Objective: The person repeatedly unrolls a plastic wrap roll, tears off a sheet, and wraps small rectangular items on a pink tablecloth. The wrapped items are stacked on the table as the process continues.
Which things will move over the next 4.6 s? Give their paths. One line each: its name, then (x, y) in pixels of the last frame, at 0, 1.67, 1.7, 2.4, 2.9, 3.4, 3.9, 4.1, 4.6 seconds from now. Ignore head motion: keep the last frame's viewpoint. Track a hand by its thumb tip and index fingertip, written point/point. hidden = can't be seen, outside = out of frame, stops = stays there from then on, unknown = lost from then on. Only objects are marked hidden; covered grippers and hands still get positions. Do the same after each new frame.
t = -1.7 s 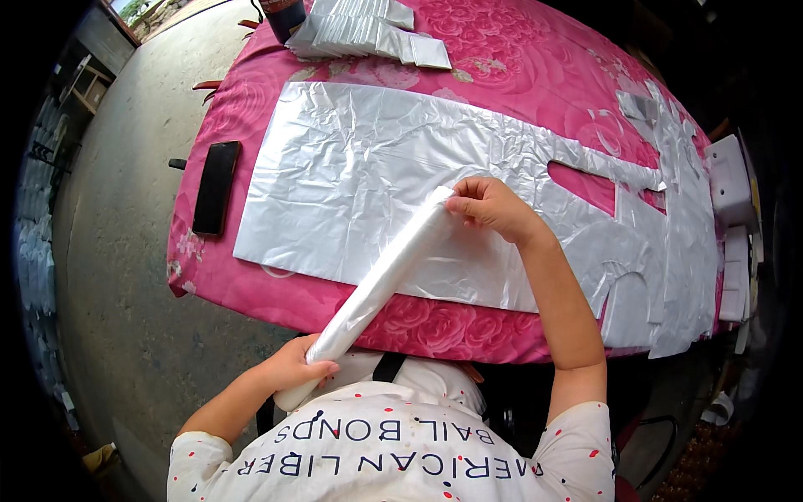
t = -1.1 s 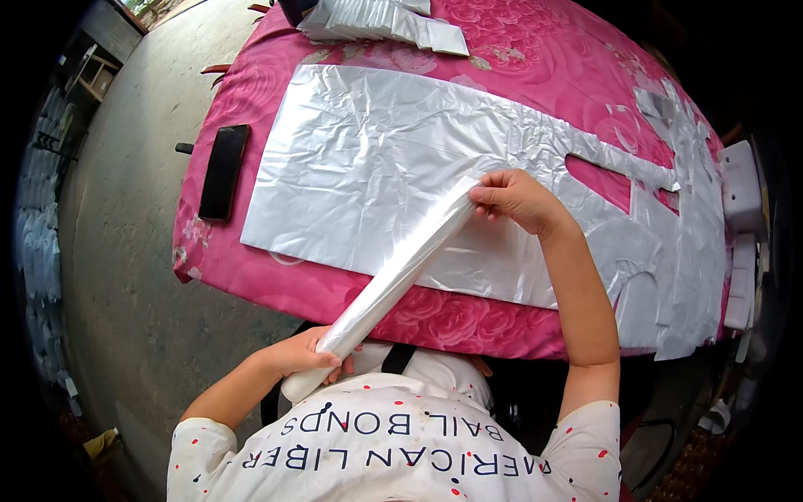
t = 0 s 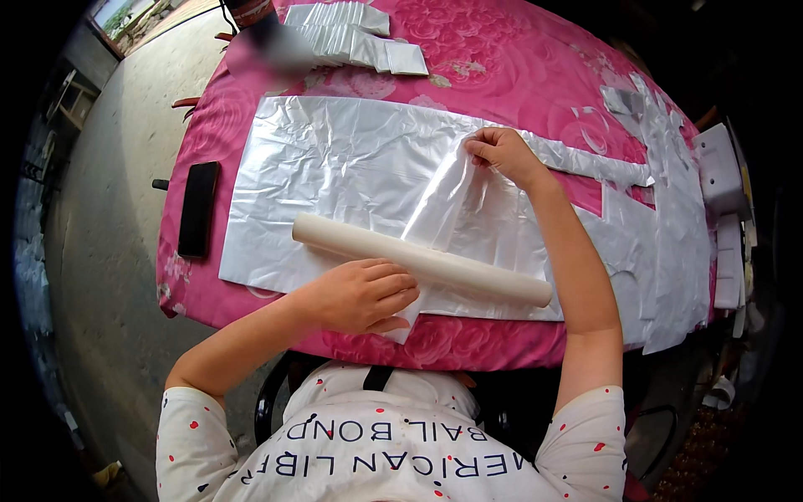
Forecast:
white rolling tube: (422, 260) (442, 158) stops
thin translucent plastic sheet: (435, 220) (425, 248) (423, 247) (422, 273) (423, 276) (429, 227) (431, 223) (427, 223) (419, 285)
left hand: (398, 326)/(423, 283) (409, 371)/(438, 337) (407, 370)/(437, 339) (386, 367)/(399, 315) (393, 303)/(417, 267) (425, 295)/(426, 243) (417, 290)/(424, 241) (410, 284)/(402, 234) (399, 300)/(408, 294)
right hand: (467, 145)/(467, 151) (464, 177)/(451, 146) (465, 176)/(453, 145) (433, 298)/(415, 276) (440, 292)/(429, 277) (440, 253)/(442, 258) (443, 241)/(466, 198) (442, 246)/(459, 205) (437, 296)/(420, 282)

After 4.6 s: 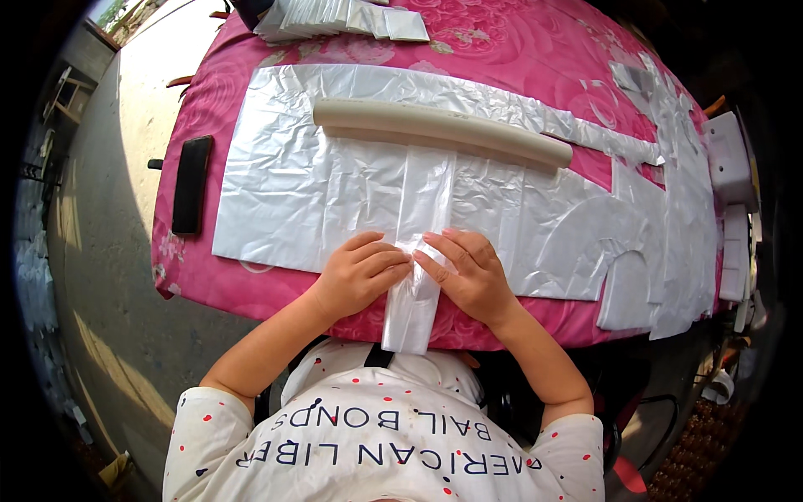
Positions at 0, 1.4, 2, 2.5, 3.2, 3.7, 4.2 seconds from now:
thin translucent plastic sheet: (419, 257) (430, 203) (429, 198) (426, 243) (426, 207) (433, 204) (425, 206)
left hand: (398, 274)/(407, 267) (436, 272)/(429, 215) (416, 256)/(421, 205) (402, 280)/(424, 249) (404, 217)/(381, 176) (456, 250)/(427, 175) (426, 246)/(401, 179)
right hand: (438, 270)/(420, 255) (436, 224)/(452, 242) (450, 232)/(433, 203) (448, 260)/(434, 247) (442, 208)/(447, 224) (442, 211)/(448, 225) (455, 236)/(465, 217)

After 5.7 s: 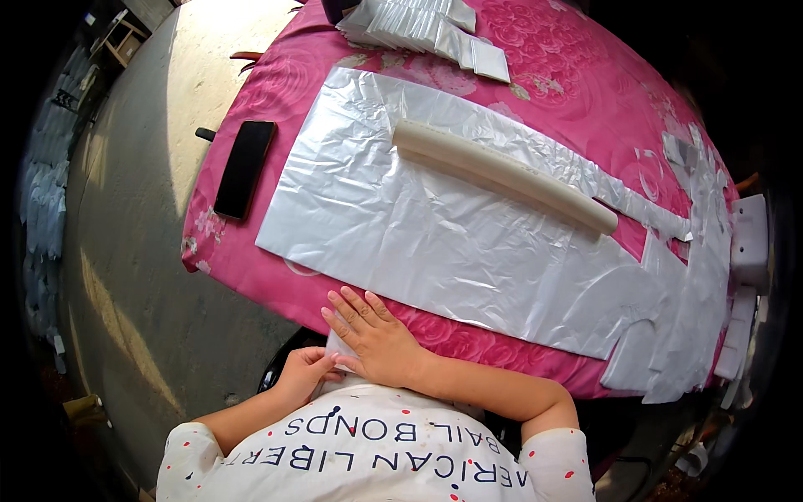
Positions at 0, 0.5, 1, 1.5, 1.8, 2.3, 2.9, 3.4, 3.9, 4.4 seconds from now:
white rolling tube: (508, 176) (508, 176) (508, 176) (519, 215) (510, 265) (528, 275) (539, 282) (543, 283) (556, 284) (543, 281)
thin translucent plastic sheet: (340, 349) (411, 216) (502, 71) stops
thin translucent plastic sheet: (439, 226) (439, 226) (439, 226) (439, 226) (439, 226) (573, 268) (592, 281) (574, 269) (575, 269) (468, 215)
left hand: (335, 354)/(344, 358) (352, 324)/(354, 294) (369, 331)/(375, 304) (418, 321)/(437, 284) (486, 312)/(506, 243) (511, 320)/(536, 250) (534, 313)/(557, 268) (545, 317)/(565, 276) (536, 304)/(534, 300) (321, 183)/(329, 156)
right hand: (336, 358)/(325, 310) (425, 223)/(425, 214) (503, 74)/(526, 72) (543, 270)/(558, 231) (519, 325)/(535, 284) (661, 326)/(662, 322) (606, 302)/(626, 280) (655, 339)/(659, 337) (507, 371)/(528, 348) (493, 375)/(514, 373)

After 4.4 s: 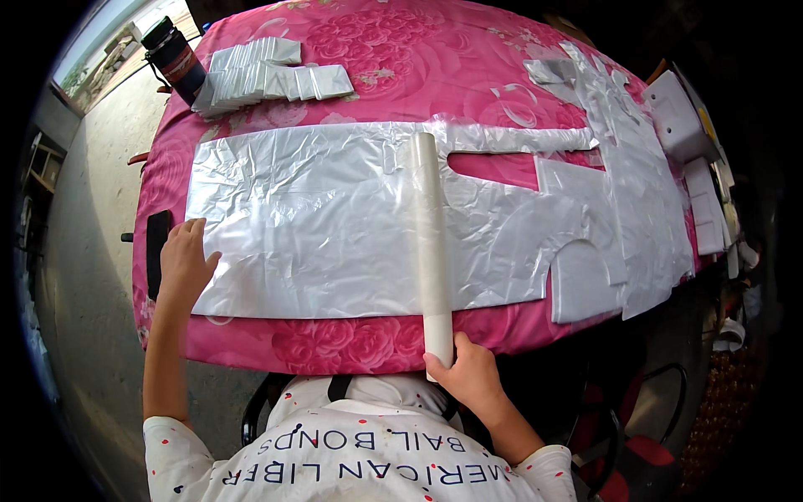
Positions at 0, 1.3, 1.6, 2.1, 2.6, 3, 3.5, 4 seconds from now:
white rolling tube: (433, 251) (434, 252) (434, 252) (435, 254) (363, 247) (265, 257) (216, 250) (270, 243)
thin translucent plastic sheet: (351, 223) (353, 194) (331, 204) (303, 215) (299, 221) (220, 241) (207, 215) (261, 207)
left hand: (210, 247)/(208, 223) (418, 267)/(412, 224) (423, 260)/(416, 220) (383, 140)/(397, 143) (278, 153)/(289, 143) (183, 321)/(186, 300) (231, 345)/(191, 316) (229, 342)/(286, 325)
right hand: (425, 357)/(450, 348) (500, 79)/(481, 64) (258, 225)/(263, 187) (447, 253)/(443, 221) (322, 329)/(294, 284) (279, 273)/(260, 237) (194, 253)/(184, 206) (232, 208)/(256, 180)

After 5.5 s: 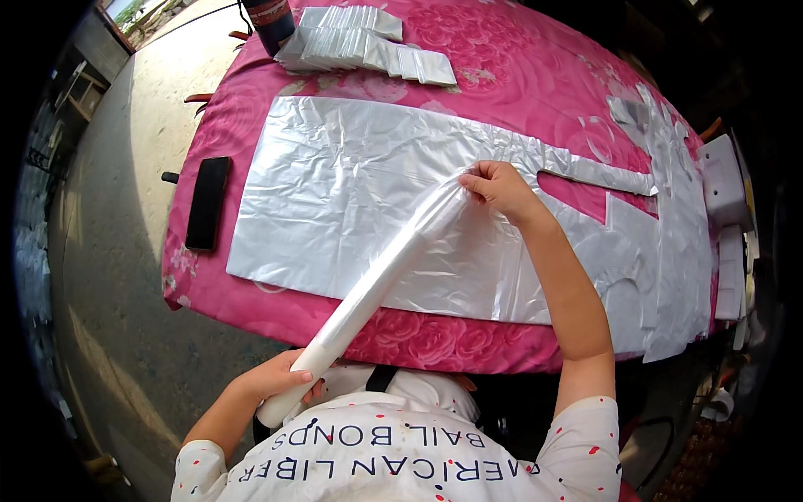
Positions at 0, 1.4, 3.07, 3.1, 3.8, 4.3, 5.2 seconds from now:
white rolling tube: (354, 314) (421, 258) (438, 154) stops
thin translucent plastic sheet: (401, 251) (435, 207) (429, 263) (429, 263) (438, 220) (438, 218) (432, 229)
left hand: (315, 377)/(329, 368) (420, 361)/(433, 300) (404, 347)/(428, 295) (404, 341)/(430, 281) (430, 297)/(432, 242) (414, 262)/(431, 232) (412, 232)/(400, 189)
right hand: (461, 180)/(463, 186) (442, 285)/(430, 251) (441, 292)/(426, 271) (441, 291)/(426, 270) (443, 247)/(448, 252) (466, 242)/(448, 218) (449, 236)/(452, 250)

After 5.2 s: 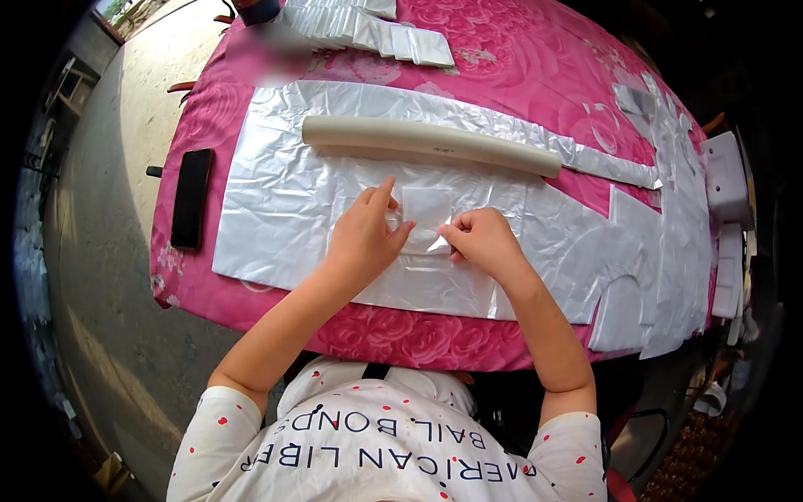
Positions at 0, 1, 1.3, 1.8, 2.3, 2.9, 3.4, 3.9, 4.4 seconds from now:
white rolling tube: (433, 142) (433, 142) (433, 142) (433, 142) (425, 145) (466, 238) (495, 252) (501, 262) (500, 252)
thin translucent plastic sheet: (427, 221) (362, 281) (332, 332) (470, 74) (490, 72) stops
thin translucent plastic sheet: (345, 195) (345, 195) (345, 195) (345, 195) (345, 195) (345, 195) (523, 231) (527, 232) (520, 243)
left hand: (405, 224)/(391, 178) (324, 363)/(336, 355) (315, 369)/(318, 363) (334, 357)/(333, 330) (344, 344)/(349, 322) (471, 294)/(477, 228) (492, 307)/(506, 243) (510, 320)/(519, 260) (516, 285)/(508, 257)
right hand: (444, 229)/(448, 243) (317, 301)/(329, 240) (288, 376)/(281, 340) (485, 61)/(480, 65) (480, 169)/(484, 133) (537, 275)/(544, 241) (562, 276)/(573, 247) (639, 278)/(642, 269) (503, 326)/(512, 312)

